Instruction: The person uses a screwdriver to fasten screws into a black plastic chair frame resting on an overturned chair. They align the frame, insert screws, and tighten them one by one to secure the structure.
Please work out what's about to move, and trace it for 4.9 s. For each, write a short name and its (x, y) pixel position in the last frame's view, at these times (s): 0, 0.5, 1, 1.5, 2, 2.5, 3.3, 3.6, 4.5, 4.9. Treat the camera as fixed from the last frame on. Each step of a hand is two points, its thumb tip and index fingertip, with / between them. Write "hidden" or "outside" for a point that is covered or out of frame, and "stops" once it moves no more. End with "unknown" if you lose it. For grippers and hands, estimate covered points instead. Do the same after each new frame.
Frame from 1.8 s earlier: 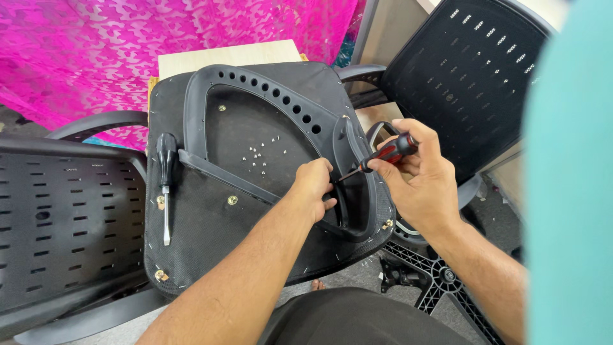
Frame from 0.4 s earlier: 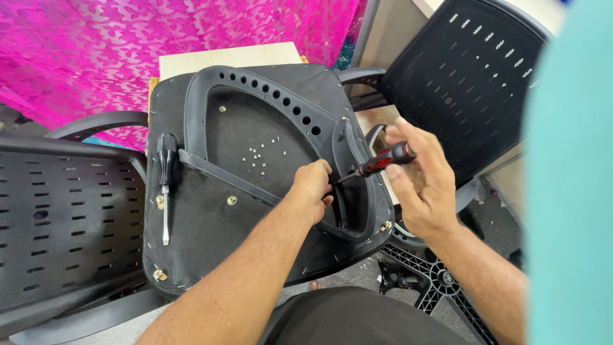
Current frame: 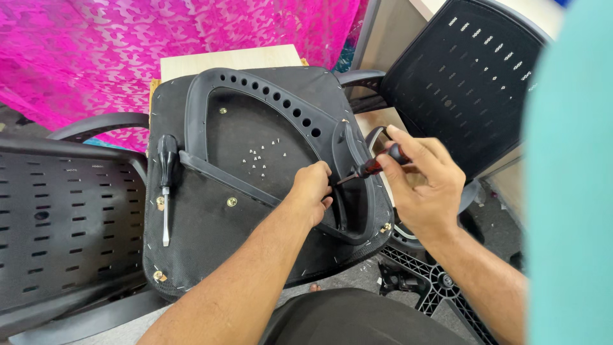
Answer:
red and black screwdriver: (375, 165) (374, 164) (376, 163) (369, 166) (365, 154) (359, 158) (362, 155) (360, 156) (363, 157) (363, 160)
right hand: (386, 161)/(394, 127) (376, 172)/(387, 134) (376, 163)/(392, 126) (371, 159)/(374, 121) (363, 156)/(374, 105) (359, 161)/(360, 121) (366, 160)/(367, 117) (368, 157)/(363, 118) (354, 158)/(364, 130) (355, 170)/(363, 133)

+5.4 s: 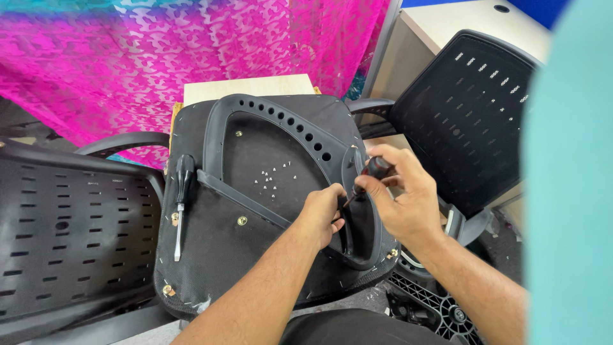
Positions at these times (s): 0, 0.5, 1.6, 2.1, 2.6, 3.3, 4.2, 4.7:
red and black screwdriver: (364, 181) (367, 184) (367, 179) (360, 177) (362, 179) (366, 175) (363, 168) (362, 171)
right hand: (358, 179)/(368, 151) (372, 190)/(368, 161) (362, 184)/(376, 145) (369, 175)/(363, 148) (360, 182)/(361, 155) (363, 179)/(363, 155) (336, 153)/(350, 173) (339, 153)/(346, 169)

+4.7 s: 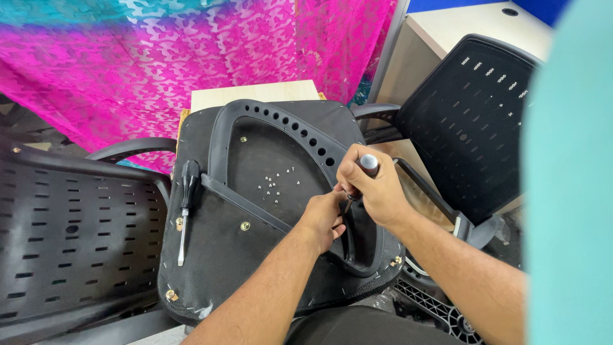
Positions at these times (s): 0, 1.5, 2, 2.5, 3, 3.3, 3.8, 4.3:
red and black screwdriver: (360, 178) (361, 189) (361, 192) (370, 192) (396, 182) (396, 182) (388, 179) (404, 163)
left hand: (344, 193)/(351, 199) (347, 195)/(349, 202) (345, 193)/(349, 201) (347, 194)/(348, 203) (331, 187)/(327, 174) (266, 155)/(269, 150) (283, 164)/(283, 158) (309, 158)/(308, 155)
right hand: (337, 161)/(345, 176) (344, 161)/(353, 190) (343, 168)/(351, 192) (352, 174)/(360, 181) (415, 146)/(413, 155) (427, 144)/(425, 154) (415, 140)/(412, 152) (441, 128)/(436, 133)

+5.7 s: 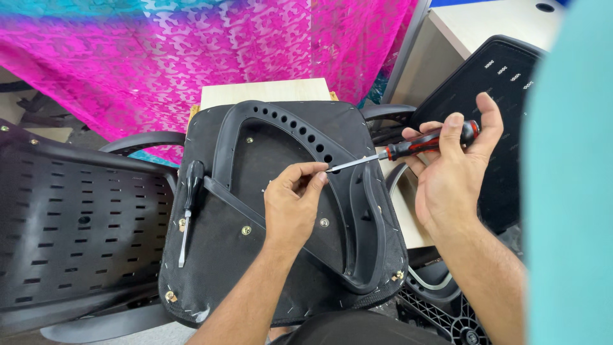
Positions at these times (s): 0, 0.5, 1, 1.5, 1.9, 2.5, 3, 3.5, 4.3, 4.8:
red and black screwdriver: (404, 149) (375, 139) (365, 136) (376, 132) (400, 138) (355, 138) (341, 139) (329, 139) (349, 143) (347, 142)
small silver screw: (325, 172) (301, 175) (286, 171) (295, 160) (320, 157) (310, 166) (306, 167) hidden hidden hidden
left hand: (324, 174)/(325, 166) (301, 180)/(304, 170) (283, 177)/(287, 164) (291, 166)/(297, 154) (313, 163)/(310, 161) (323, 179)/(329, 181) (325, 179)/(329, 180) (325, 180)/(331, 178) (324, 179)/(333, 174) (326, 179)/(330, 178)
right hand: (453, 120)/(468, 104) (392, 122)/(433, 92) (365, 128)/(432, 93) (376, 126)/(460, 94) (400, 131)/(493, 110) (347, 141)/(397, 104) (333, 143)/(366, 104) (330, 144)/(348, 104) (346, 144)/(383, 113) (348, 144)/(378, 110)

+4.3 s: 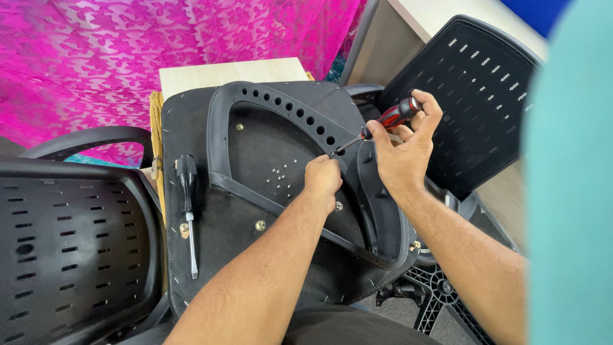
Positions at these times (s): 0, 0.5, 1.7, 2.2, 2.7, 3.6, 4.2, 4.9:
red and black screwdriver: (377, 126) (374, 124) (370, 124) (365, 123) (367, 122) (360, 122) (358, 119) (364, 118)
right hand: (372, 127)/(416, 92) (375, 126)/(410, 89) (372, 121)/(393, 74) (365, 116)/(380, 76) (367, 115)/(376, 73) (359, 117)/(367, 74) (358, 110)/(365, 70) (373, 111)/(374, 72)

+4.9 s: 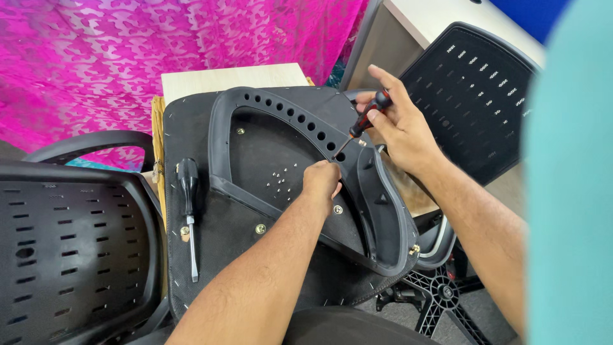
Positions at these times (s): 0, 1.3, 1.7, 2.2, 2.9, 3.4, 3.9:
left hand: (338, 173)/(342, 166) (338, 172)/(340, 173) (338, 172)/(337, 174) (338, 168)/(337, 172) (355, 158)/(341, 174) (371, 163)/(320, 166) (376, 160)/(323, 166)
right hand: (371, 116)/(373, 78) (358, 117)/(357, 79) (357, 120)/(366, 82) (362, 123)/(366, 85) (373, 122)/(367, 89) (371, 123)/(366, 92) (370, 119)/(371, 91)

